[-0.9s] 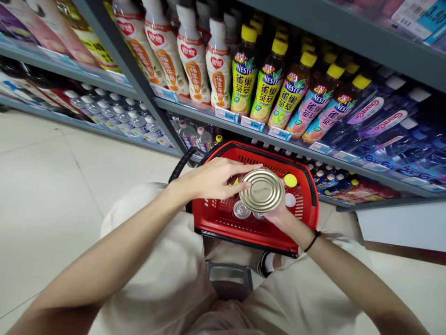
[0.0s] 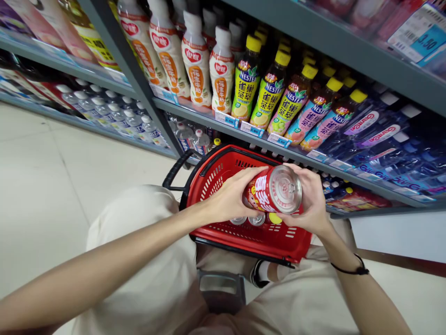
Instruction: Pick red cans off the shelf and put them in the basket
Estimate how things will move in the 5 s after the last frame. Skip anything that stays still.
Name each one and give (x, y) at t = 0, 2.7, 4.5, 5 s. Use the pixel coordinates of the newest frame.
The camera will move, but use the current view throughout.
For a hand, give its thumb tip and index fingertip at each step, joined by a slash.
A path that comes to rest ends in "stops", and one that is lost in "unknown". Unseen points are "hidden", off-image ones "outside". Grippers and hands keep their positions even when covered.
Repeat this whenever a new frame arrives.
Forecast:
small red can with silver pull-tab lid: (273, 190) (254, 192) hidden hidden
left hand: (264, 215)/(271, 170) (251, 189)/(255, 191) (200, 194)/(194, 197) unknown
right hand: (278, 218)/(297, 175) (269, 201)/(278, 184) unknown

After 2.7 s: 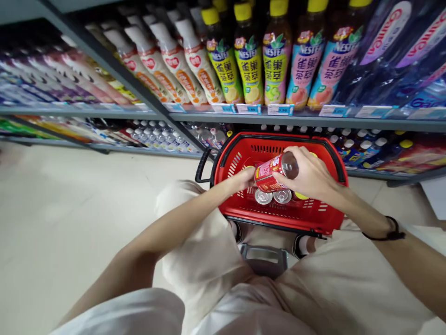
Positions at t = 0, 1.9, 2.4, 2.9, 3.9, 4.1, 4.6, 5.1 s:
small red can with silver pull-tab lid: (276, 171) hidden hidden (246, 194) stops
large red can with cartoon label: hidden hidden outside outside hidden (209, 142) (263, 188) (261, 181)
left hand: (265, 167)/(270, 169) (216, 179)/(215, 183) unknown

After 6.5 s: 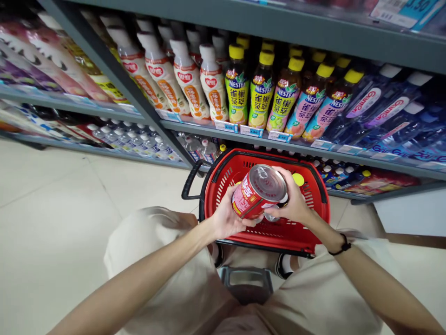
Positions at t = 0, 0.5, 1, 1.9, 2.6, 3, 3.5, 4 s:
large red can with cartoon label: (259, 191) (267, 191) (257, 197) (246, 186) (246, 183) (247, 181) (255, 179) (256, 183)
left hand: (240, 184)/(266, 205) (255, 188)/(258, 202) (260, 197)/(255, 184) (229, 165)/(252, 174) (230, 161)/(242, 167) (225, 160)/(242, 165) (233, 163)/(244, 165) (238, 169)/(244, 170)
right hand: (263, 214)/(272, 170) (272, 178)/(271, 177) (280, 184)/(267, 180) (261, 199)/(244, 200) (269, 188)/(262, 188) (270, 190)/(254, 195) (263, 209)/(277, 171) (267, 205)/(277, 170)

